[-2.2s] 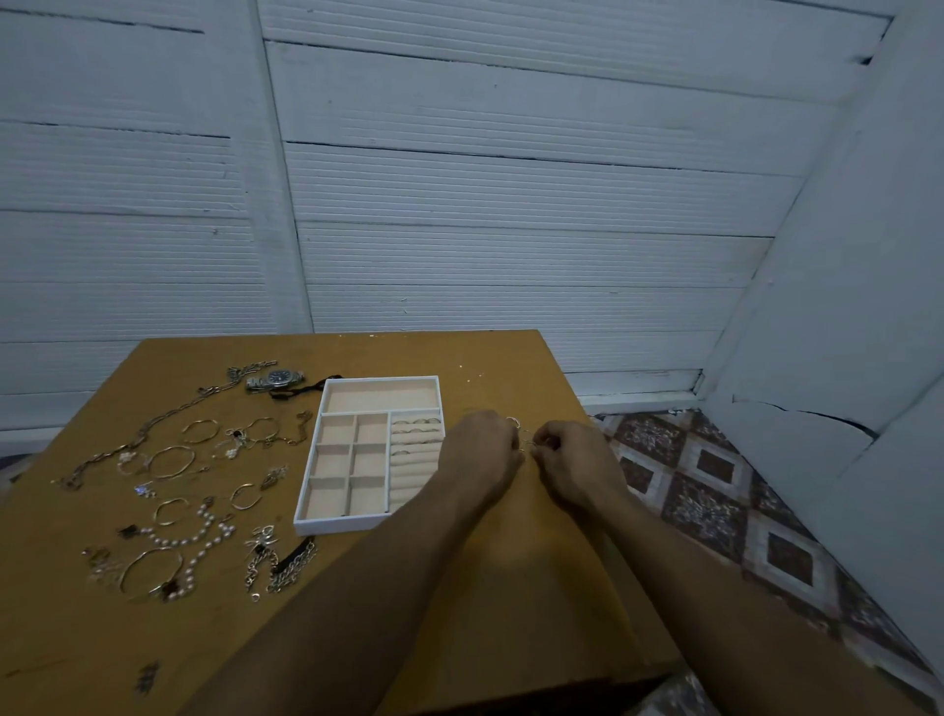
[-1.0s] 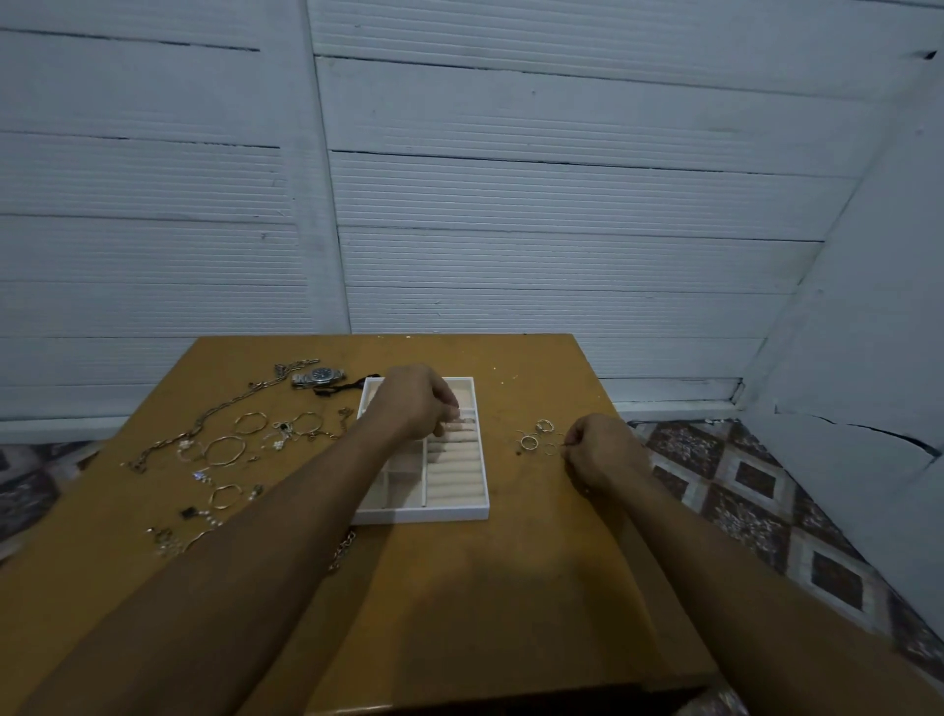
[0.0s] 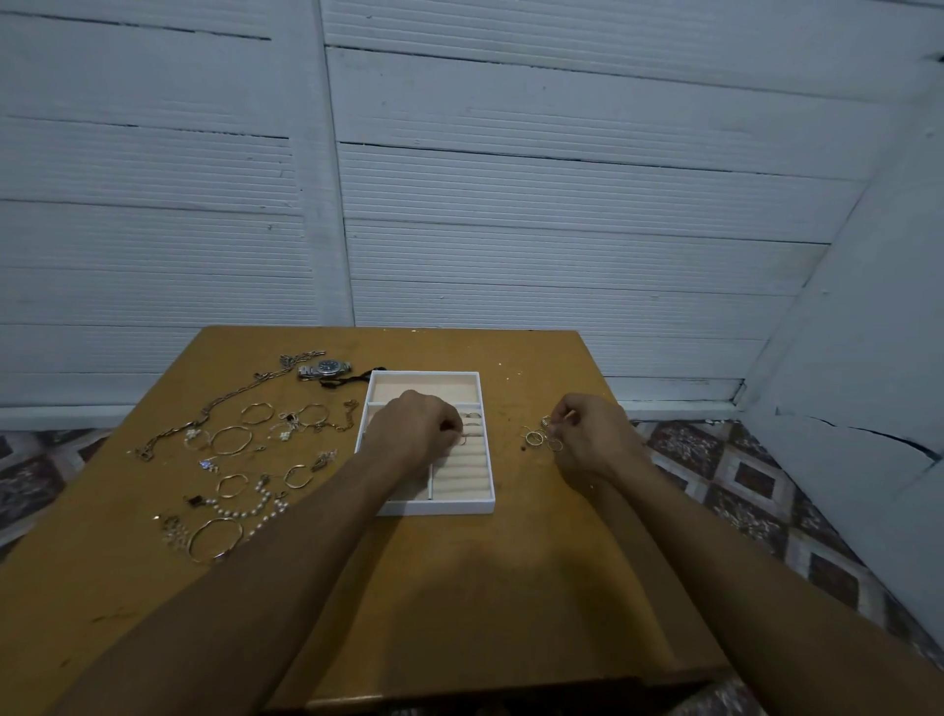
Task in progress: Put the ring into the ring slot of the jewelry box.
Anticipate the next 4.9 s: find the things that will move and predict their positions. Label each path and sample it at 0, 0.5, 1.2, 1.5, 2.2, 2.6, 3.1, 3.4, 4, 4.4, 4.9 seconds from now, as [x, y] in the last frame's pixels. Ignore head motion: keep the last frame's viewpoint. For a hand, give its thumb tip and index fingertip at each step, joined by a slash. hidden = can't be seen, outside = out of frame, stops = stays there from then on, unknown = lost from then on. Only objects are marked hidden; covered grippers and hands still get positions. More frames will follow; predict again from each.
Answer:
silver ring with large setting: [534, 438] [534, 438] [534, 438] [534, 438] [534, 438] [534, 438] [534, 438] [519, 436] [487, 431] [465, 428] [443, 447]
silver band ring: [549, 422] [549, 422] [549, 422] [549, 422] [549, 422] [549, 422] [549, 422] [544, 422] [549, 408] [552, 397] [508, 440]
thin gold ring: [565, 418] [529, 429] [486, 424] [473, 435] [467, 440] hidden hidden hidden hidden hidden hidden
left hand: [456, 432]/[460, 432] [444, 449]/[470, 425] [436, 450]/[446, 420] [423, 442]/[434, 425] [416, 442]/[428, 429] [460, 428]/[462, 418] [539, 430]/[527, 416] [539, 429]/[528, 419] [548, 429]/[545, 421] [465, 421]/[467, 419] [451, 445]/[445, 436]
right hand: [554, 423]/[552, 426] [536, 420]/[529, 425] [491, 417]/[487, 429] [476, 422]/[476, 425] [485, 449]/[466, 426] [518, 427]/[503, 412] [559, 412]/[546, 400] [547, 417]/[538, 411] [557, 405]/[550, 405] [552, 398]/[548, 393] [508, 436]/[506, 437]

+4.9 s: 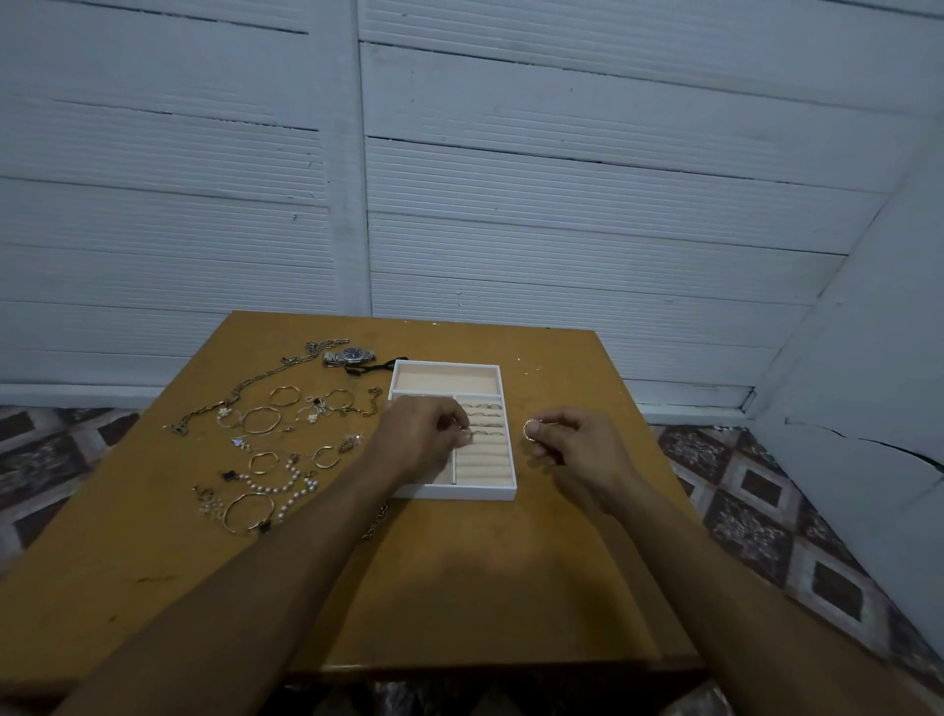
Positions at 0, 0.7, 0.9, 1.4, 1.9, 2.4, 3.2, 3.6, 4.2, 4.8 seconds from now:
silver band ring: [531, 430] [537, 436] [538, 438] [540, 442] [534, 439] [510, 429] [509, 422] [512, 424] [496, 436] [484, 437]
left hand: [474, 433]/[468, 424] [469, 432]/[471, 423] [472, 434]/[474, 430] [472, 431]/[479, 428] [459, 437]/[480, 429] [457, 435]/[476, 417] [464, 432]/[478, 428] [453, 433]/[476, 423] [443, 420]/[462, 417] [433, 423]/[454, 418]
right hand: [530, 426]/[528, 428] [537, 431]/[535, 428] [537, 433]/[537, 427] [539, 437]/[540, 430] [533, 434]/[535, 429] [519, 422]/[514, 421] [525, 413]/[511, 413] [525, 413]/[512, 414] [504, 425]/[494, 420] [505, 437]/[490, 428]

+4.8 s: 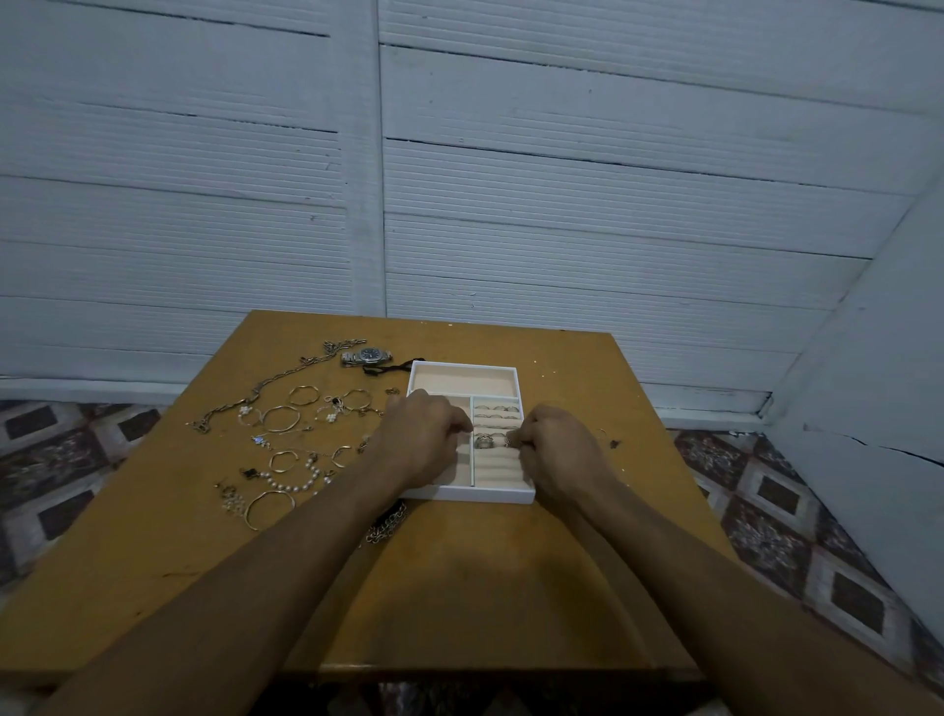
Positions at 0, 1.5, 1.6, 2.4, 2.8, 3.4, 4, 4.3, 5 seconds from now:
small gold ring: hidden hidden hidden [565, 421] [497, 422] [496, 441] stops
small gold ring: hidden [593, 441] [592, 439] [588, 449] [586, 454] [557, 468] stops
left hand: [452, 425]/[472, 420] [572, 426]/[555, 414] [570, 426]/[555, 413] [575, 412]/[567, 407] [504, 418]/[499, 419] [493, 437]/[494, 429] [476, 439]/[496, 425] [490, 440]/[491, 430] [475, 462]/[494, 439]
right hand: [523, 439]/[508, 430] [590, 435]/[591, 428] [589, 436]/[588, 430] [595, 440]/[600, 443] [585, 446]/[584, 448] [558, 459]/[556, 457] stops

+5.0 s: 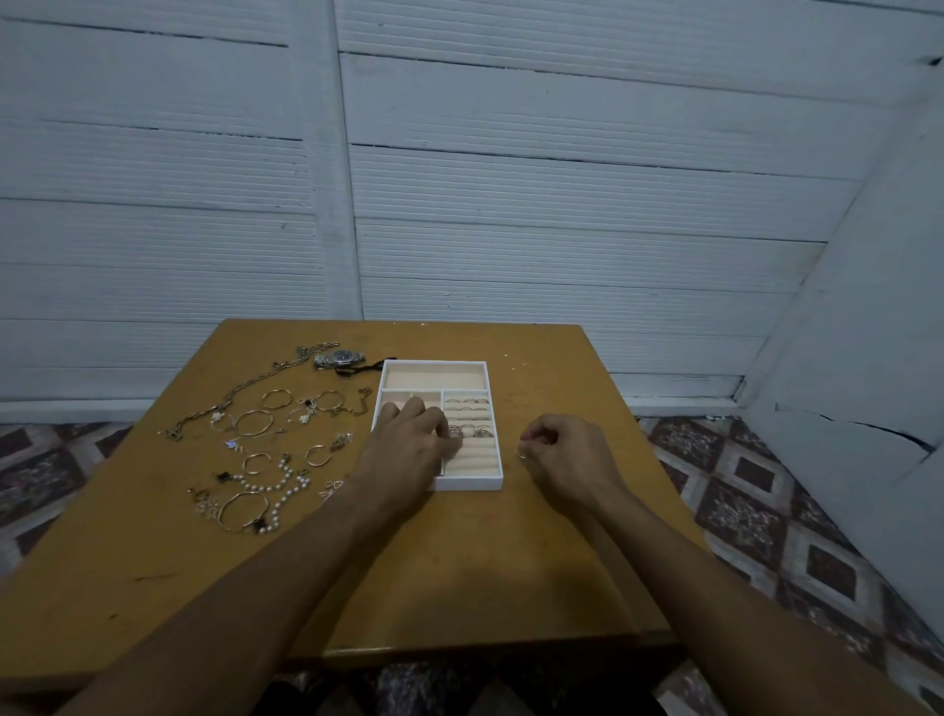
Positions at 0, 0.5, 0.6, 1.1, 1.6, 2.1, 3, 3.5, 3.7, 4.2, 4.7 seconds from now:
small gold ring: [522, 449] [493, 431] [486, 433] [479, 433] [481, 432] hidden hidden hidden hidden hidden hidden
slim metal ring: hidden hidden hidden hidden hidden hidden [542, 421] [520, 416] [510, 414] [483, 408] [431, 465]
slim metal ring: hidden hidden hidden hidden hidden hidden [570, 425] [573, 429] [576, 430] [567, 441] [505, 442]
left hand: [445, 453]/[463, 430] [436, 456]/[451, 428] [427, 451]/[438, 428] [423, 431]/[436, 410] [430, 430]/[441, 408] [476, 407]/[480, 393] [549, 415]/[535, 401] [547, 417]/[541, 407] [552, 415]/[554, 414] [480, 407]/[484, 402] [428, 426]/[434, 425]
right hand: [523, 440]/[519, 438] [498, 423]/[493, 428] [490, 427]/[486, 431] [488, 433]/[478, 424] [486, 437]/[475, 431] [543, 425]/[529, 417] [568, 420]/[570, 421] [572, 423]/[580, 424] [575, 426]/[583, 428] [567, 435]/[565, 436] [512, 437]/[505, 442]

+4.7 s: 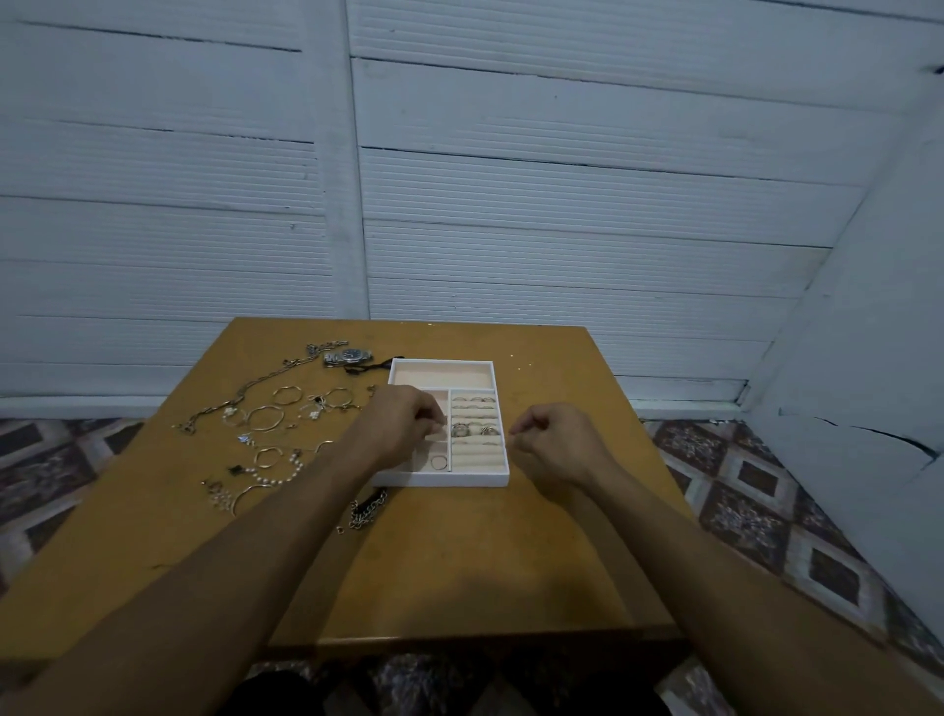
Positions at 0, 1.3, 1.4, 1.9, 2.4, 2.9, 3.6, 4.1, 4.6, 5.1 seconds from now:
slim metal ring: [438, 462] [441, 464] [441, 464] [441, 466] [460, 433] [463, 444] stops
slim metal ring: [512, 440] [520, 454] [520, 453] [514, 452] [499, 440] [509, 446] [510, 448] [509, 440] [492, 444] [489, 448]
left hand: [436, 423]/[442, 423] [440, 462]/[426, 446] [441, 463]/[426, 443] [443, 467]/[432, 459] [462, 440]/[453, 433] [463, 435]/[469, 428] [456, 448]/[474, 431] [453, 449]/[473, 431] [412, 435]/[435, 431] [410, 440]/[429, 435]
right hand: [518, 435]/[512, 440] [523, 446]/[520, 449] [524, 445]/[521, 450] [523, 446]/[518, 448] [503, 439]/[498, 444] [516, 444]/[510, 449] [516, 444]/[509, 447] [516, 438]/[508, 442] [497, 428]/[493, 428] [495, 434]/[487, 435]

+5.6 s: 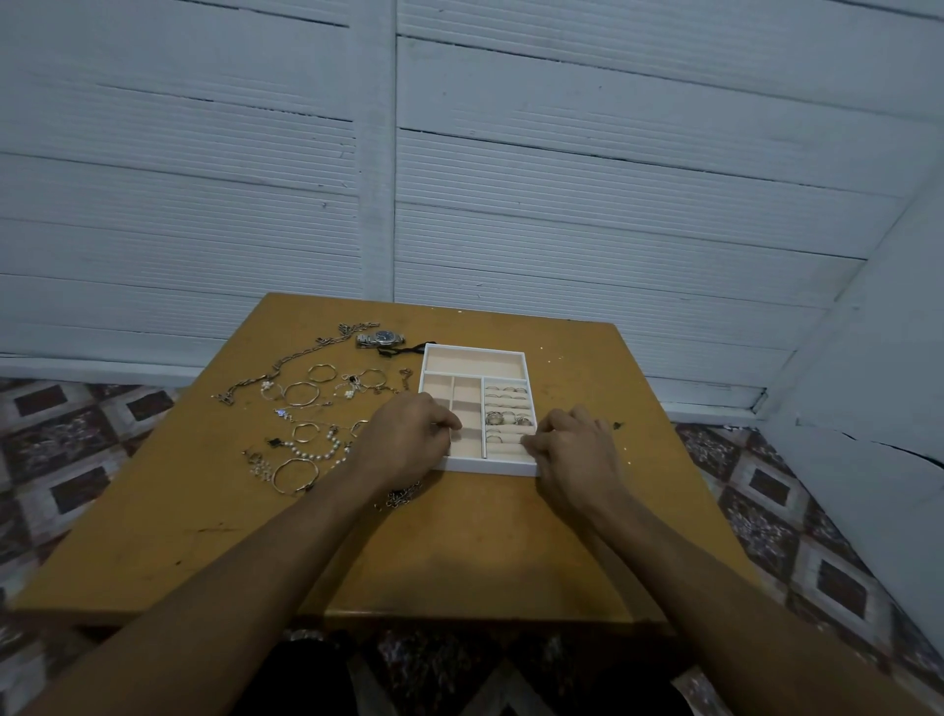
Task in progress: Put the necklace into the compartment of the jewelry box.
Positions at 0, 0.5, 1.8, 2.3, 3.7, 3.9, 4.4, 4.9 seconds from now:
chain necklace with black piece: [398, 496] [398, 496] hidden [399, 450] [391, 458] [387, 470] [423, 496] [430, 472]
silver chain with black charm: hidden hidden [369, 481] [369, 481] [389, 468] [386, 481] [426, 498] [431, 472]
left hand: [445, 426]/[460, 419] [412, 424]/[426, 414] [335, 479]/[349, 459] [318, 439]/[353, 446] [354, 426]/[404, 429] [355, 427]/[410, 422] [394, 445]/[448, 443] [411, 421]/[450, 437]
right hand: [532, 437]/[516, 430] [537, 432]/[520, 423] [388, 481]/[386, 481] [404, 415]/[385, 429] [380, 419]/[363, 431] [400, 471]/[379, 481] [418, 457]/[409, 449] [458, 412]/[446, 414]

